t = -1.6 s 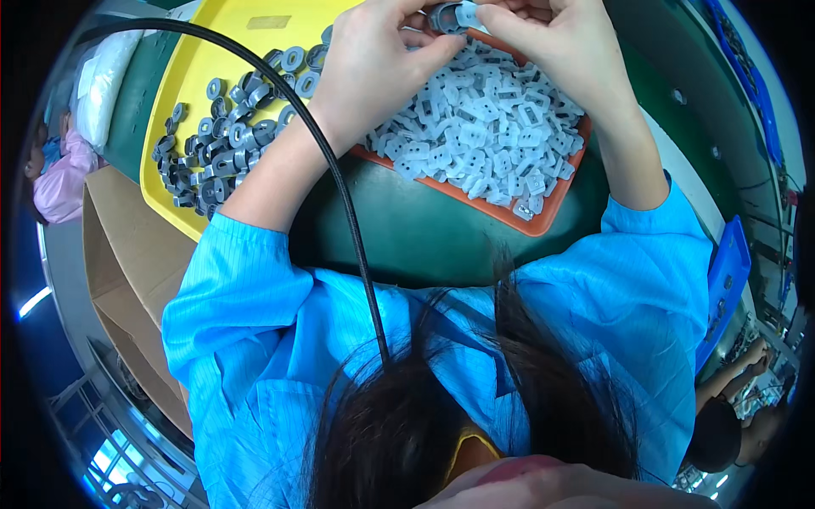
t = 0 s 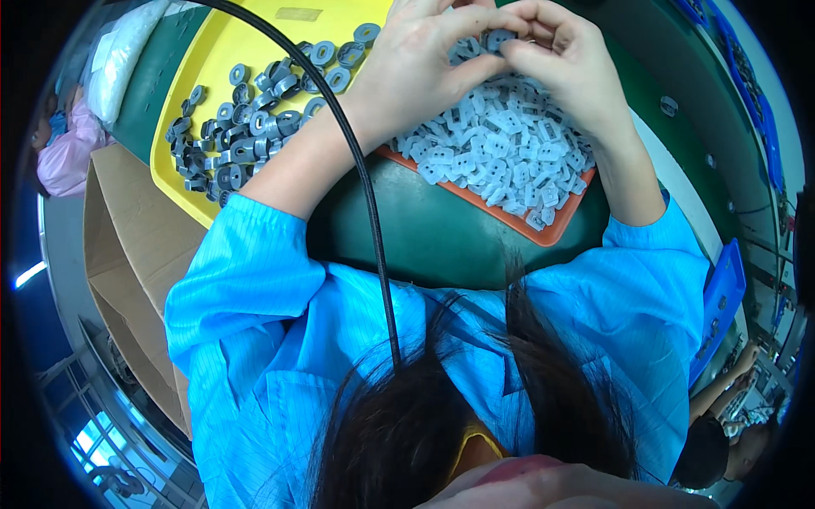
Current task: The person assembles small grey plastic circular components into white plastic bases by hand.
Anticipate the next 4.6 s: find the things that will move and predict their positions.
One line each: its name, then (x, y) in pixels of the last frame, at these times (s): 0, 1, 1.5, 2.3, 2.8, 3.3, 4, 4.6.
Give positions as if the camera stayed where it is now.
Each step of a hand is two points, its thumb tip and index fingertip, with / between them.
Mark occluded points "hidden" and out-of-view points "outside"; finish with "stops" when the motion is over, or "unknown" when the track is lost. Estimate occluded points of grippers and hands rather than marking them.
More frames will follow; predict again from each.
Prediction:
grey round plastic cap: (498, 41) (602, 65) (654, 87) stops
grey round plastic cap: hidden hidden (441, 11) (457, 15) (499, 17) (491, 30) (525, 21) hidden
grey round plastic cap: hidden hidden (413, 42) (428, 22) (457, 37) (462, 49) (484, 11) (489, 21)
white plastic insert: hidden hidden hidden hidden (497, 15) (496, 33) hidden hidden
left hand: (489, 69)/(516, 23) (386, 0)/outside (432, 1)/(452, 4) (462, 34)/(466, 20) (480, 47)/(473, 12) (487, 63)/(484, 30) outside (453, 6)/outside
right hand: (495, 46)/(486, 26) (513, 49)/(510, 34) (496, 61)/(497, 50) (487, 74)/(504, 67) (508, 22)/(506, 26) (492, 31)/(485, 21) (516, 28)/(527, 13) (570, 31)/(575, 25)

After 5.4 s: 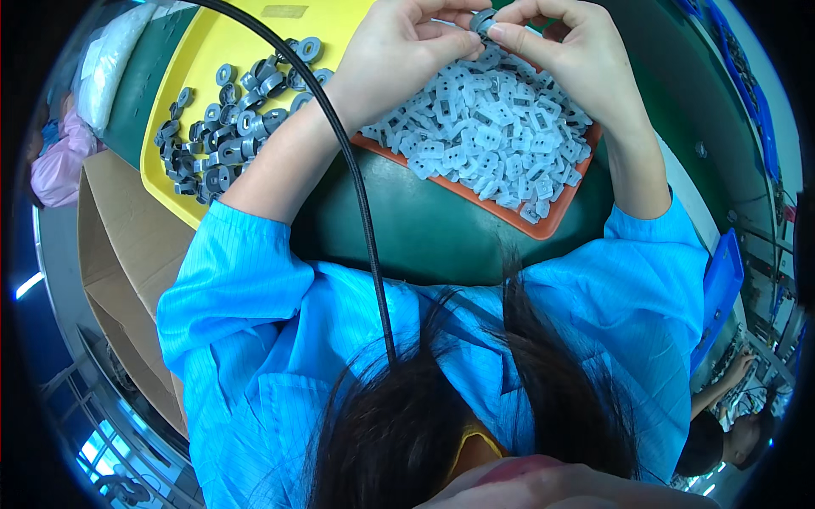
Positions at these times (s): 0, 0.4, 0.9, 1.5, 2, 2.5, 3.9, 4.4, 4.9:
grey round plastic cap: (484, 23) (493, 36) (483, 9) (490, 32) (499, 58) (510, 24) (639, 74) stops
grey round plastic cap: hidden hidden hidden hidden hidden hidden (436, 5) (471, 14) (465, 11)
grey round plastic cap: hidden hidden hidden hidden hidden hidden (402, 19) (438, 30) (434, 30)
white plastic insert: hidden hidden hidden hidden hidden hidden (487, 36) (481, 5) outside
left hand: (474, 46)/(486, 7) (485, 51)/(492, 9) (475, 40)/(473, 5) (483, 52)/(485, 15) (490, 57)/(498, 42) (474, 27)/outside (443, 31)/(436, 5) (470, 32)/(469, 6) (466, 35)/outside
right hand: (490, 29)/(506, 28) (507, 36)/(501, 33) (500, 25)/(504, 2) (497, 43)/(495, 36) (491, 71)/(487, 53) (515, 21)/(509, 3) (489, 47)/(481, 35) (486, 27)/(491, 5) (501, 8)/outside

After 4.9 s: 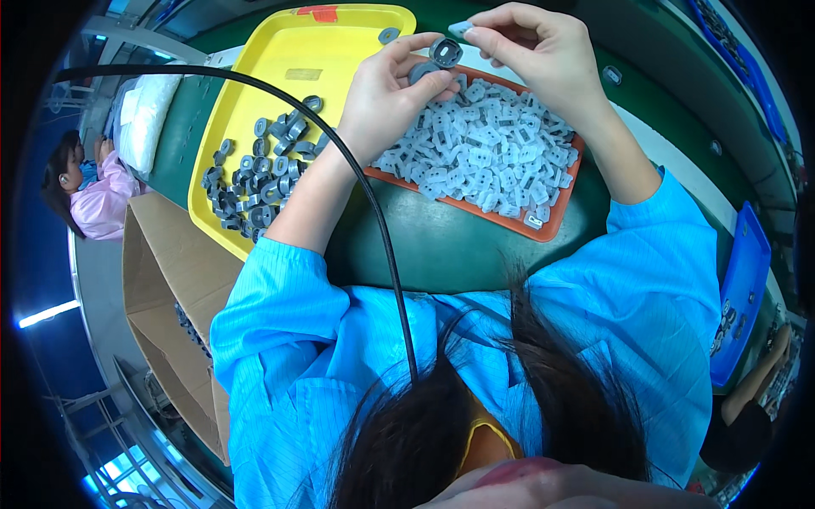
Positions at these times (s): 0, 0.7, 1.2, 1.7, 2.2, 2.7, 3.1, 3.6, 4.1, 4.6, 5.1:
grey round plastic cap: (446, 52) (463, 65) (467, 62) (520, 28) hidden hidden hidden hidden hidden hidden hidden
grey round plastic cap: (424, 74) (434, 83) (433, 54) (396, 37) (429, 52) (436, 64) (436, 65) (419, 77) (426, 91) (427, 76) (428, 62)
white plastic insert: (461, 28) (464, 62) hidden hidden hidden hidden hidden hidden hidden hidden hidden
white plastic insert: hidden hidden hidden hidden hidden hidden hidden hidden (456, 76) (454, 74) (463, 42)
left hand: (449, 73)/(442, 39) (461, 87)/(450, 48) (435, 60)/(434, 38) (394, 36)/(401, 28) (414, 54)/(422, 36) (434, 70)/(448, 49) (430, 73)/(441, 51) (418, 56)/(435, 54) (445, 64)/(458, 67) (438, 78)/(440, 49) (449, 79)/(444, 39)
right hand: (469, 44)/(466, 29) (461, 63)/(451, 54) (462, 76)/(456, 60) (513, 34)/(516, 22) (481, 98)/(485, 86) (495, 85)/(492, 79) (496, 91)/(492, 83) (488, 110)/(496, 103) (469, 83)/(471, 74) (470, 73)/(459, 58) (467, 41)/(466, 46)

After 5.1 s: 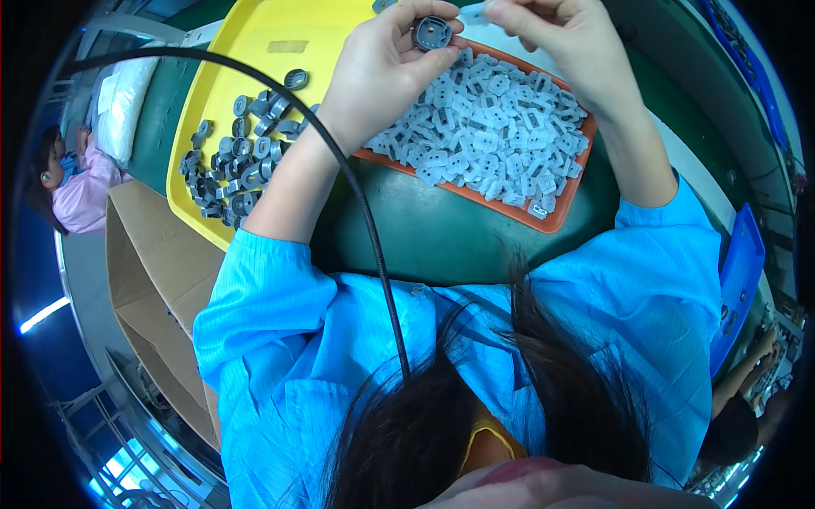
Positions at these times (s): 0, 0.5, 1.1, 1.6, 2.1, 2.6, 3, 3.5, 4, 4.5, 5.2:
grey round plastic cap: (432, 33) (457, 38) (478, 43) hidden hidden hidden hidden hidden hidden hidden hidden
white plastic insert: (474, 14) (460, 37) (478, 41) hidden hidden hidden hidden hidden hidden hidden hidden
pile of grey round caps: (236, 163) (236, 163) (236, 163) (236, 163) (259, 159) (288, 134) (283, 132) (288, 125) (278, 131) (288, 116) (282, 123)
left hand: (455, 53)/(450, 10) (464, 66)/(447, 15) (463, 65)/(479, 18) (442, 35)/outside (259, 121)/(248, 94) (309, 64)/(302, 39) (248, 149)/(232, 115) (276, 109)/(258, 85) (246, 136)/(225, 120) (263, 64)/(252, 49) (204, 162)/(192, 151)
right hand: (479, 13)/(476, 18) (461, 35)/(471, 17) (476, 53)/(461, 40) outside (569, 8)/outside (522, 29)/(521, 27) (542, 40)/(541, 38) (529, 37)/(530, 36) (525, 27)/(525, 24) (527, 37)/(527, 35) (521, 33)/(521, 31)

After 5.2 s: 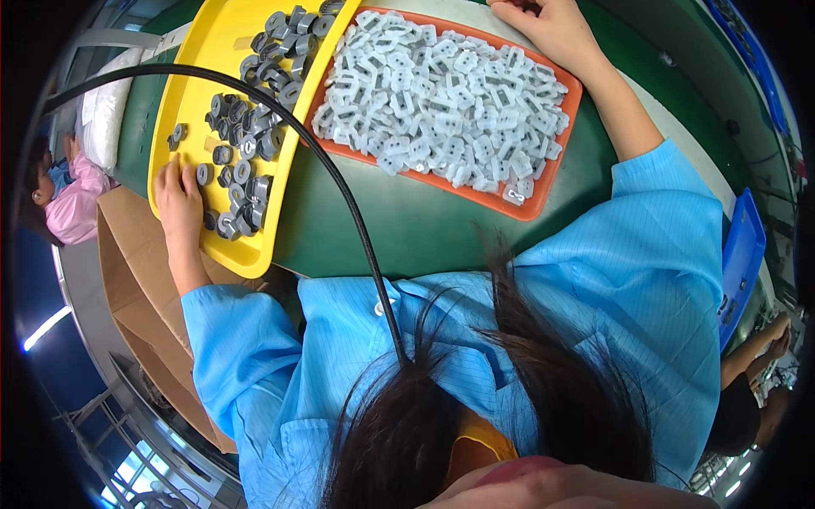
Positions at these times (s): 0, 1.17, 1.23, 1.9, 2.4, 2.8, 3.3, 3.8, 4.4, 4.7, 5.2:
grey round plastic cap: hidden hidden hidden outside outside outside outside (379, 10) outside outside (599, 11)
white plastic insert: hidden hidden hidden (378, 13) outside outside outside (400, 13) hidden hidden hidden
pile of grey round caps: (255, 121) (227, 123) stops
left hand: (183, 166)/(171, 157) (276, 35)/(277, 22) (266, 32)/(268, 18) outside (384, 17)/outside (386, 20)/outside (381, 12)/outside (409, 36)/outside (238, 46)/(221, 45) (223, 32)/(219, 31) outside
right hand: (493, 8)/(494, 7) (382, 35)/(397, 18) (386, 38)/(403, 19) (386, 14)/(393, 4) outside outside outside (414, 12)/(412, 9) outside outside (411, 36)/(405, 24)

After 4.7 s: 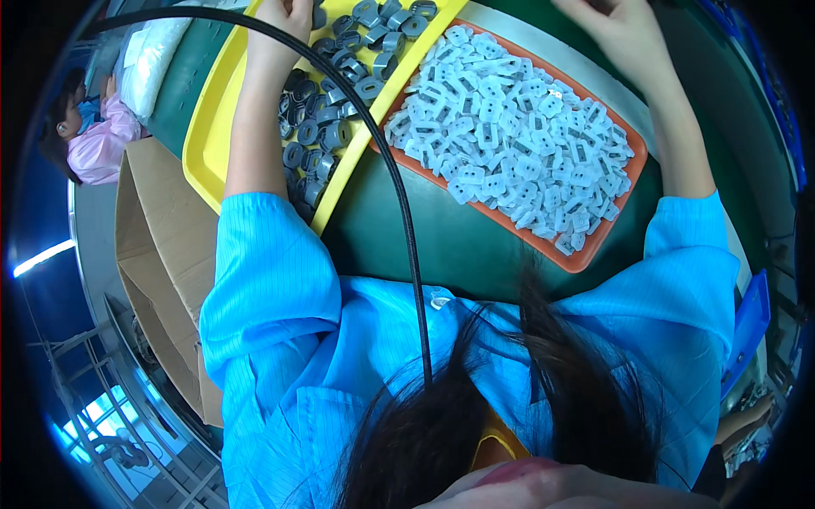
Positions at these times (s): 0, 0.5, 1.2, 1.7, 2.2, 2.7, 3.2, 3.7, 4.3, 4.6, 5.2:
grey round plastic cap: (614, 28) (695, 109) stops
grey round plastic cap: hidden (426, 19) (451, 18) (455, 16) (455, 19) hidden hidden hidden (483, 20) (481, 30) (483, 16)
white plastic insert: hidden (507, 64) (490, 6) outside hidden hidden hidden hidden hidden hidden hidden
left hand: (302, 1)/outside outside (476, 26)/(468, 2) (473, 19)/outside (490, 25)/outside (457, 1)/outside outside (464, 18)/outside (498, 52)/(498, 7) (472, 23)/(499, 9) (493, 47)/(497, 2)
right hand: (554, 9)/(553, 2) (509, 65)/(503, 50) (495, 13)/(497, 18) outside (499, 5)/(501, 6) (499, 16)/(494, 10) outside (513, 45)/(532, 40) (510, 18)/(502, 8) (506, 28)/(501, 6) (517, 5)/outside

